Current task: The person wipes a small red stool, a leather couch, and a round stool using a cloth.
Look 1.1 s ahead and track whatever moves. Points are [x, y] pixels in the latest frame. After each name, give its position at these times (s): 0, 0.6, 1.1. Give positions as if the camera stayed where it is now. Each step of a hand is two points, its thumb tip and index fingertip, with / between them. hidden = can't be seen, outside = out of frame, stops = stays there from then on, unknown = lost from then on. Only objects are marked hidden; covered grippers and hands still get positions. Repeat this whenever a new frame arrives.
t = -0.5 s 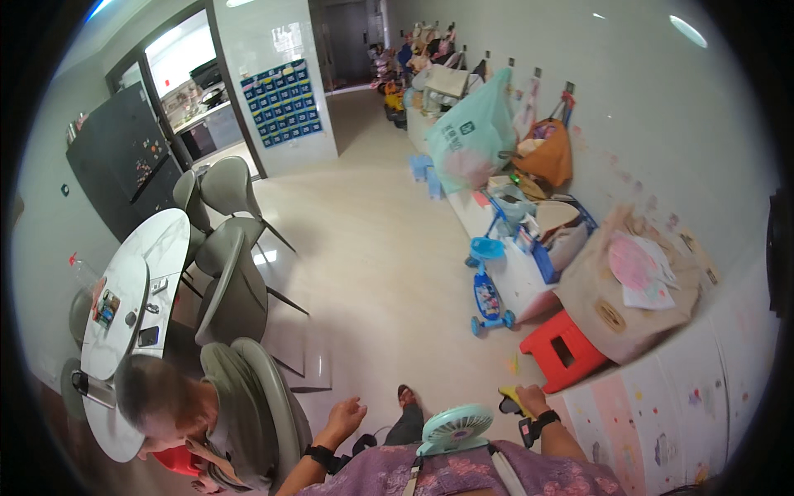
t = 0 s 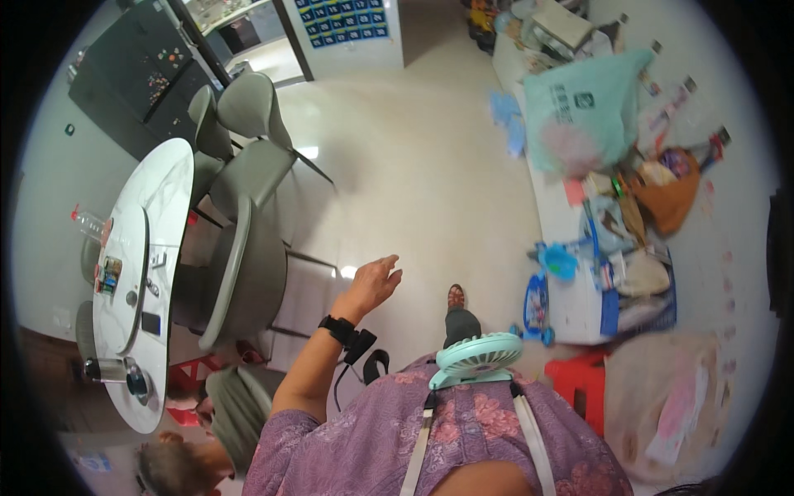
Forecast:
yellow and gray cloth: [498, 309] [454, 127] hidden
left hand: [392, 277]/[388, 263] [317, 298]/[311, 302] [335, 99]/[333, 102]
right hand: [517, 392]/[521, 395] [458, 134]/[469, 141] [473, 148]/[478, 150]

